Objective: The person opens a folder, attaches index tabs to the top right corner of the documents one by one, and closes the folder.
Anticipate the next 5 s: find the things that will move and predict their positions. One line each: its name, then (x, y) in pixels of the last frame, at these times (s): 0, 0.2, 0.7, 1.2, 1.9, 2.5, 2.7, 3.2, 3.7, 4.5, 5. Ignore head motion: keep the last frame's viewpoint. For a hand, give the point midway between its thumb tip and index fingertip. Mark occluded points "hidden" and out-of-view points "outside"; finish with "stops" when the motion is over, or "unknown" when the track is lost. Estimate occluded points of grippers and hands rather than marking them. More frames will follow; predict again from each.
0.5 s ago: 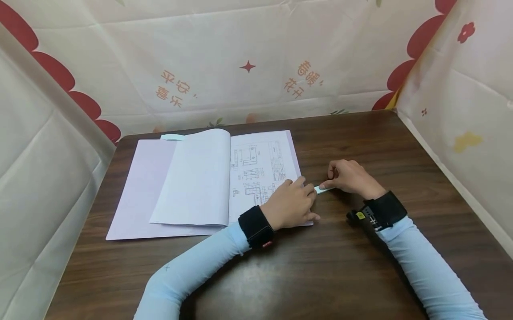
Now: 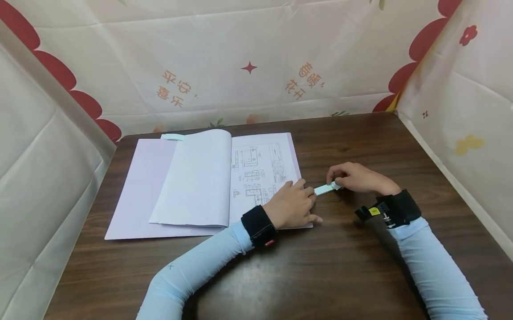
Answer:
light blue index tab: (326, 188) (328, 189) (339, 180) (357, 170) (296, 138) (288, 136) (287, 137) hidden hidden (296, 137) (296, 137)
left hand: (325, 211) (326, 210) (325, 212) (326, 215) (284, 205) (281, 206) (280, 206) (281, 206) (280, 205) (278, 206) (147, 185)
right hand: (340, 183) (338, 181) (341, 184) (354, 174) (302, 137) (293, 135) (292, 136) (295, 136) (296, 133) (298, 204) (298, 205)

